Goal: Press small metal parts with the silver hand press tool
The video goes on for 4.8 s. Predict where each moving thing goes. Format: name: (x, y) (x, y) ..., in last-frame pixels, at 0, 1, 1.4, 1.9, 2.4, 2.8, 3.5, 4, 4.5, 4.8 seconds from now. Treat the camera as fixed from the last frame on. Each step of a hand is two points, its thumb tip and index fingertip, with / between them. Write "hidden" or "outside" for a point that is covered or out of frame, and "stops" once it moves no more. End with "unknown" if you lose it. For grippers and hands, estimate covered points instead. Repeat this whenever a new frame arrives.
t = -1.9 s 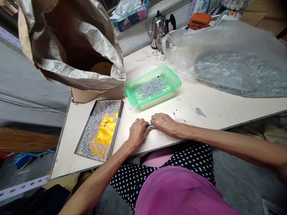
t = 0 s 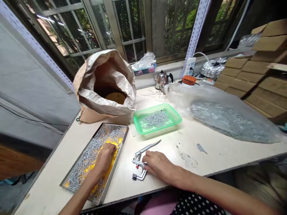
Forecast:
silver hand press tool: (142, 160) (143, 163) (144, 166) (145, 169) (146, 169) (152, 166) (153, 164) (144, 169) (143, 160) (148, 171)
left hand: (116, 147)/(116, 152) (145, 170)/(136, 177) (149, 177)/(137, 181) (149, 184)/(137, 190) (146, 176)/(142, 169) (156, 172)/(153, 153) (157, 169)/(154, 155) (175, 195)/(168, 172) (176, 201)/(167, 174) (145, 172)/(147, 164)
right hand: (145, 167)/(145, 165) (154, 165)/(153, 167) (154, 167)/(153, 168) (156, 174)/(146, 152) (155, 170)/(149, 158) (162, 171)/(156, 152) (160, 169)/(157, 154) (155, 146)/(156, 147) (135, 183)/(138, 183) (131, 141)/(131, 144)

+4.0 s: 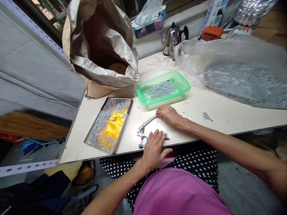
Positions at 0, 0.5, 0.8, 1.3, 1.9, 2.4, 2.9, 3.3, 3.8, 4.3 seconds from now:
silver hand press tool: (146, 133) (145, 126) (148, 134) (145, 133) (145, 133) (146, 133) (146, 133) (147, 134) (146, 134) (154, 133)
left hand: (172, 150)/(168, 135) (172, 154)/(167, 137) (146, 134)/(149, 129) (123, 117)/(122, 120) (128, 124)/(127, 125) (145, 139)/(141, 143) (146, 141)/(140, 144) (146, 142)/(141, 145) (143, 142)/(140, 146) (156, 137)/(155, 121)
right hand: (157, 115)/(158, 116) (138, 142)/(141, 142) (130, 108)/(131, 111) (153, 135)/(152, 134) (156, 137)/(156, 137) (156, 136)/(157, 137) (156, 136)/(157, 137) (156, 141)/(151, 120) (156, 136)/(150, 123) (162, 137)/(157, 121)

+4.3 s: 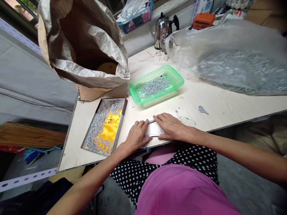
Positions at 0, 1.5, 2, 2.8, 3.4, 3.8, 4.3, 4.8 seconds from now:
silver hand press tool: (150, 133) (142, 124) (136, 135) (140, 131) (141, 131) (141, 131) (142, 131) (141, 134)
left hand: (152, 136)/(151, 121) (171, 166)/(169, 152) (114, 122)/(116, 125) (137, 137)/(135, 140) (139, 139)/(135, 142) (138, 139)/(134, 141) (141, 140)/(135, 142) (143, 144)/(136, 147)
right hand: (159, 136)/(152, 120) (136, 142)/(139, 141) (131, 99)/(130, 100) (151, 134)/(152, 136) (153, 134)/(151, 136) (153, 134)/(151, 136) (152, 135)/(151, 137) (153, 139)/(145, 120)

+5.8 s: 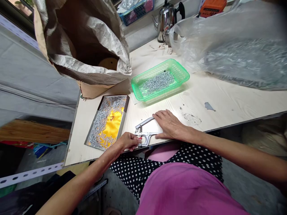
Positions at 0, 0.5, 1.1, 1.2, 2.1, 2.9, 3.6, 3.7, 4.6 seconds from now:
silver hand press tool: (145, 132) (151, 130) (152, 124) (151, 125) (139, 130) (138, 130) (138, 131) (138, 131) (143, 128)
left hand: (146, 141)/(137, 145) (153, 136)/(152, 121) (154, 127)/(151, 125) (154, 129)/(152, 121) (129, 133)/(131, 135) (111, 110)/(113, 112) (108, 110)/(110, 111) (110, 113)/(112, 114) (133, 132)/(134, 134)
right hand: (156, 136)/(153, 118) (158, 135)/(155, 122) (157, 126)/(158, 123) (157, 130)/(156, 120) (158, 116)/(156, 119) (158, 115)/(156, 119) (158, 115)/(156, 119) (158, 116)/(156, 119) (160, 131)/(159, 135)

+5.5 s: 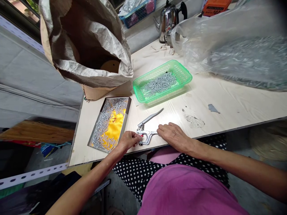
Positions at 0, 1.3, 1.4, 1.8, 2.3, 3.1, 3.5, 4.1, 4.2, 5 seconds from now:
silver hand press tool: (146, 130) (148, 133) (148, 132) (155, 130) (156, 130) (145, 135) (145, 135) (144, 135) (144, 135) (146, 132)
left hand: (144, 137)/(140, 141) (144, 141)/(142, 145) (147, 138)/(145, 135) (158, 135)/(157, 122) (158, 135)/(158, 126) (140, 142)/(139, 145) (131, 134)/(129, 138) (111, 112)/(113, 114) (111, 112)/(114, 115) (141, 137)/(139, 140)
right hand: (162, 132)/(162, 136) (158, 134)/(156, 124) (158, 134)/(156, 124) (164, 132)/(160, 122) (163, 134)/(162, 126) (154, 138)/(155, 139) (154, 137)/(155, 139) (154, 135)/(154, 139) stops

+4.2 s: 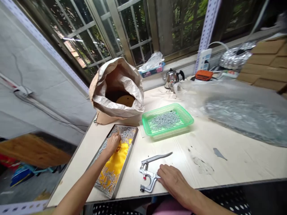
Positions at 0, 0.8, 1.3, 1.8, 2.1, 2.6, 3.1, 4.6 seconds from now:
silver hand press tool: (150, 172) (152, 168) (152, 170) (152, 171) (151, 172) (152, 171) (152, 171) (162, 164)
left hand: (120, 139)/(121, 142) (148, 175)/(144, 179) (147, 177)/(144, 181) (148, 180)/(145, 186) (149, 184)/(145, 188) (150, 184)/(145, 187) (151, 184)/(145, 188) (165, 168)/(162, 163)
right hand: (161, 175)/(161, 179) (160, 176)/(162, 178) (161, 176)/(162, 178) (162, 176)/(162, 179) (162, 176)/(162, 178) (158, 171)/(159, 169) (156, 152)/(156, 152) (167, 166)/(168, 165)

